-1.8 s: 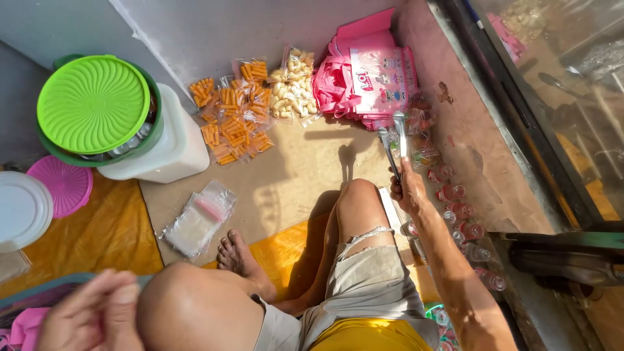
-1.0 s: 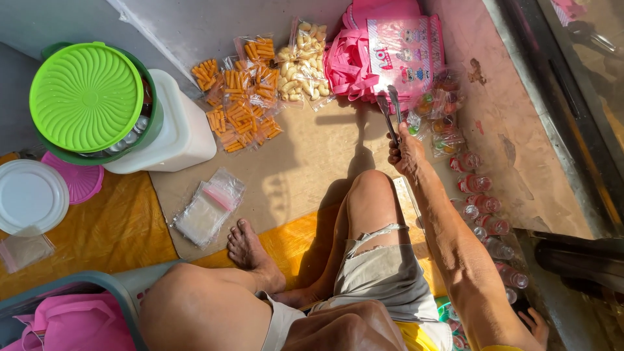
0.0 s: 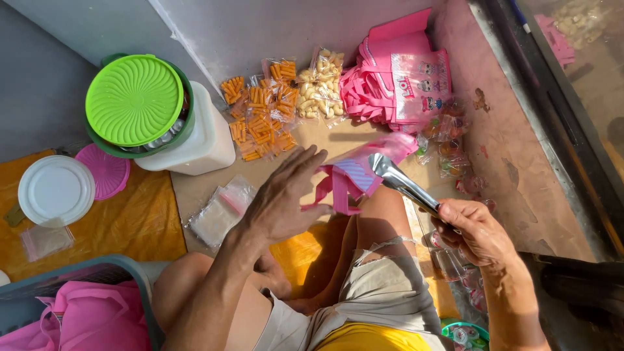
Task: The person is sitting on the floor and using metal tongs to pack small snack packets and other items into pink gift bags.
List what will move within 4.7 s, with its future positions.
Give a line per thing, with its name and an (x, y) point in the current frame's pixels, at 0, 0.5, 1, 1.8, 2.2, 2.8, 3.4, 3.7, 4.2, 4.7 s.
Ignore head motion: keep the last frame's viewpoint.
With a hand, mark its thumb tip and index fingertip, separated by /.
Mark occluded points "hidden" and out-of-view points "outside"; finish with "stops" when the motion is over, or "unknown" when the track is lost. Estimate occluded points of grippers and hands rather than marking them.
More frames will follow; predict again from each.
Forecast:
metal tongs: (409, 190) (404, 167) (380, 127) (358, 151) (423, 156) (417, 167) (401, 134) (357, 159) (390, 143) (416, 186)
pink gift bag: (366, 168) (320, 190) (327, 182) (363, 166) (350, 185) (342, 168) (319, 196) (312, 208) (304, 202) (297, 188)
left hand: (330, 208)/(326, 152) (300, 181)/(295, 192) (316, 190)/(315, 183) (343, 190)/(334, 185) (301, 217)/(295, 181) (337, 199)/(319, 204) (294, 183)/(277, 181) (291, 198)/(292, 185) (275, 215)/(275, 204) (279, 201)/(269, 178)
right hand: (440, 206)/(433, 217) (417, 200)/(393, 195) (347, 175)/(356, 165) (345, 185)/(355, 183) (374, 191)/(381, 186) (348, 189)/(360, 189) (349, 163)/(360, 166) (328, 201)/(351, 199) (368, 169)/(380, 180) (423, 195)/(412, 202)

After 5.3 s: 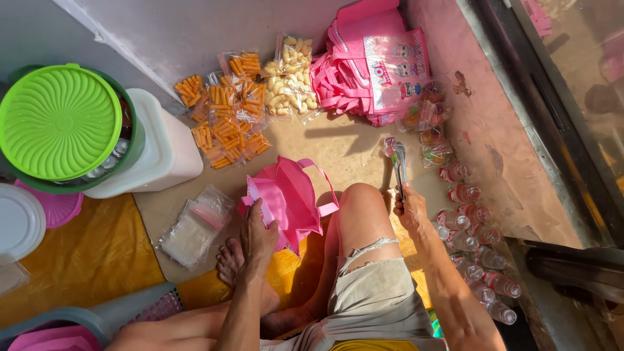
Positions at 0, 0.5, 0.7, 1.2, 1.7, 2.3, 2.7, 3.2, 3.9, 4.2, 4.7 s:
metal tongs: (399, 172) (325, 211) (314, 211) (439, 194) (444, 173) (285, 184) (317, 129) (305, 117) (321, 228) (314, 229) (298, 221)
pink gift bag: (285, 203) (283, 210) (287, 209) (286, 209) (281, 215) (277, 216) (278, 219) (276, 216) (273, 224) (280, 225) (270, 227)
clear packet of jelly cups: (392, 148) (289, 204) (283, 217) (288, 214) (273, 218) (262, 219) (264, 218) hidden hidden hidden hidden
small red-labeled bottle: hidden hidden (421, 240) (432, 235) (416, 199) (282, 241) (283, 246) (280, 241) (275, 250) (276, 253) hidden
packet of pale puffed snacks: (295, 53) (295, 53) (295, 53) (295, 53) (295, 53) (295, 53) (295, 53) (295, 53) (279, 209) (283, 223) (267, 203)
left hand: (276, 222)/(261, 200) (274, 220)/(263, 192) (272, 223)/(265, 193) (277, 223)/(261, 195) (270, 231)/(259, 204) (261, 233)/(246, 205) (267, 230)/(251, 201) (264, 224)/(250, 195) (257, 235)/(245, 198) (266, 236)/(256, 200) (260, 231)/(249, 199)
right hand: (406, 183)/(397, 189) (353, 226)/(351, 233) (324, 224)/(332, 223) (428, 222)/(453, 226) (423, 210)/(441, 209) (281, 208)/(302, 216) (327, 130)/(317, 152) (312, 114)/(305, 126) (354, 246)/(350, 254) (339, 242)/(351, 258) (323, 235)/(323, 246)

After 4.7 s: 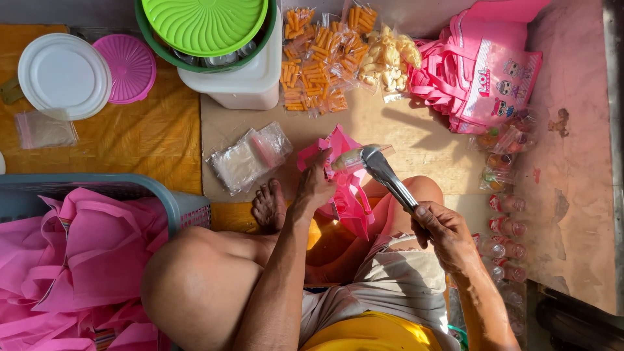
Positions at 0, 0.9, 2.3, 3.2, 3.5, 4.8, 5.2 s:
metal tongs: (392, 184) (424, 218) (414, 219) (394, 194) (384, 214) (347, 64) (396, 86)
pink gift bag: (343, 182) (343, 179) (351, 182) (351, 183) (345, 179) (353, 169) (349, 169)
small red-labeled bottle: hidden hidden hidden hidden (341, 206) hidden (343, 192)
packet of pale puffed snacks: (353, 159) (373, 174) (355, 185) (345, 170) (342, 172) hidden hidden
left hand: (333, 182)/(332, 148) (361, 185)/(335, 161) (331, 190)/(336, 145) (331, 185)/(336, 171) (332, 185)/(332, 165) (334, 185)/(335, 153) (330, 182)/(328, 151)
right hand: (415, 205)/(408, 216) (449, 238)/(447, 260) (436, 237)/(438, 261) (406, 221)/(417, 216) (386, 232)/(402, 229) (351, 73)/(357, 79) (413, 108)/(416, 108)

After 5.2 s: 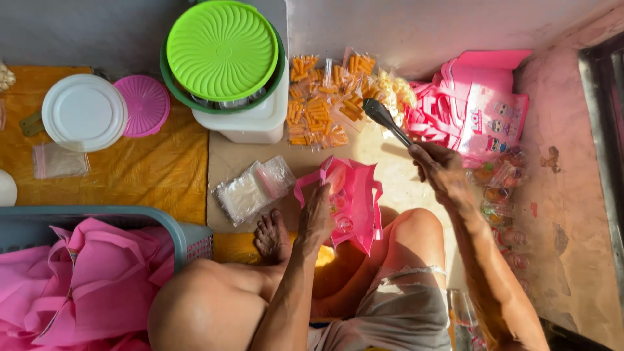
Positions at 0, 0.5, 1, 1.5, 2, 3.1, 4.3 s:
metal tongs: (392, 127) (381, 206) (377, 175) (366, 175) (366, 178) (429, 222) (477, 193)
pink gift bag: (349, 202) (348, 206) (347, 205) (340, 203) (342, 202) outside hidden
packet of orange stick snacks: (353, 108) (338, 196) (335, 197) hidden hidden hidden hidden
left hand: (331, 214)/(329, 185) (325, 216)/(326, 190) (330, 211)/(325, 200) (334, 213)/(336, 204) (337, 215)/(340, 207) unknown
right hand: (408, 147)/(410, 146) (401, 226)/(405, 226) (368, 210)/(375, 210) (346, 207)/(357, 210) (350, 212)/(355, 215) (395, 233)/(404, 242) (486, 201)/(468, 206)

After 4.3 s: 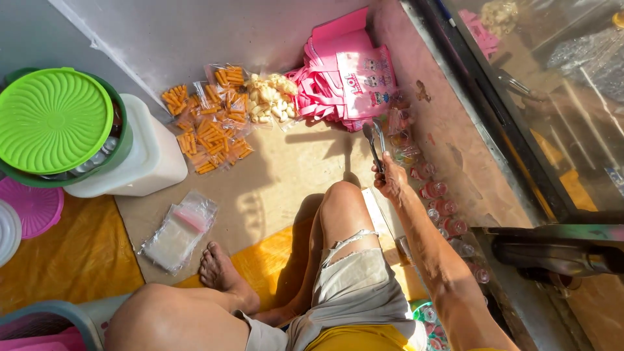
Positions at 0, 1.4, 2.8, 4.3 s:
metal tongs: (376, 148) (367, 115) (301, 116) (355, 129)
pink gift bag: (361, 82) (361, 75) (306, 163) (302, 156)
right hand: (386, 152)/(375, 163) (372, 125)/(364, 134) (292, 153)/(307, 142) (301, 164)/(317, 163)

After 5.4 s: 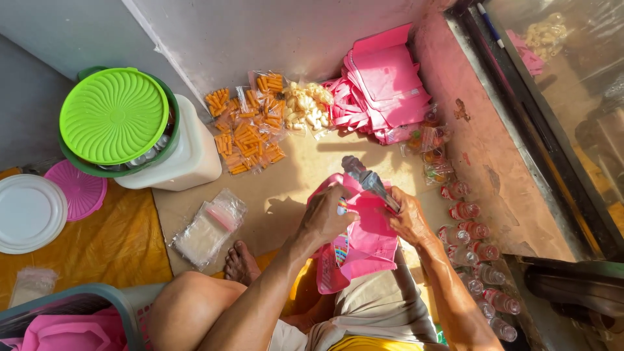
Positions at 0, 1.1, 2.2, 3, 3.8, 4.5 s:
metal tongs: (372, 184) (406, 174) (400, 221) (401, 207) (404, 161) (426, 162)
pink gift bag: (357, 232) (372, 231) (367, 236) (362, 230) (347, 218) (316, 200)
left hand: (354, 214)/(349, 197) (366, 227)/(362, 211) (360, 227)/(354, 211) (358, 237)/(360, 225) (322, 235)/(321, 214) (305, 217)/(306, 190)
right hand: (377, 205)/(387, 203) (409, 209)/(418, 205) (389, 257)/(404, 258) (394, 240)/(405, 243) (374, 191)/(385, 196) (438, 163)/(409, 169)

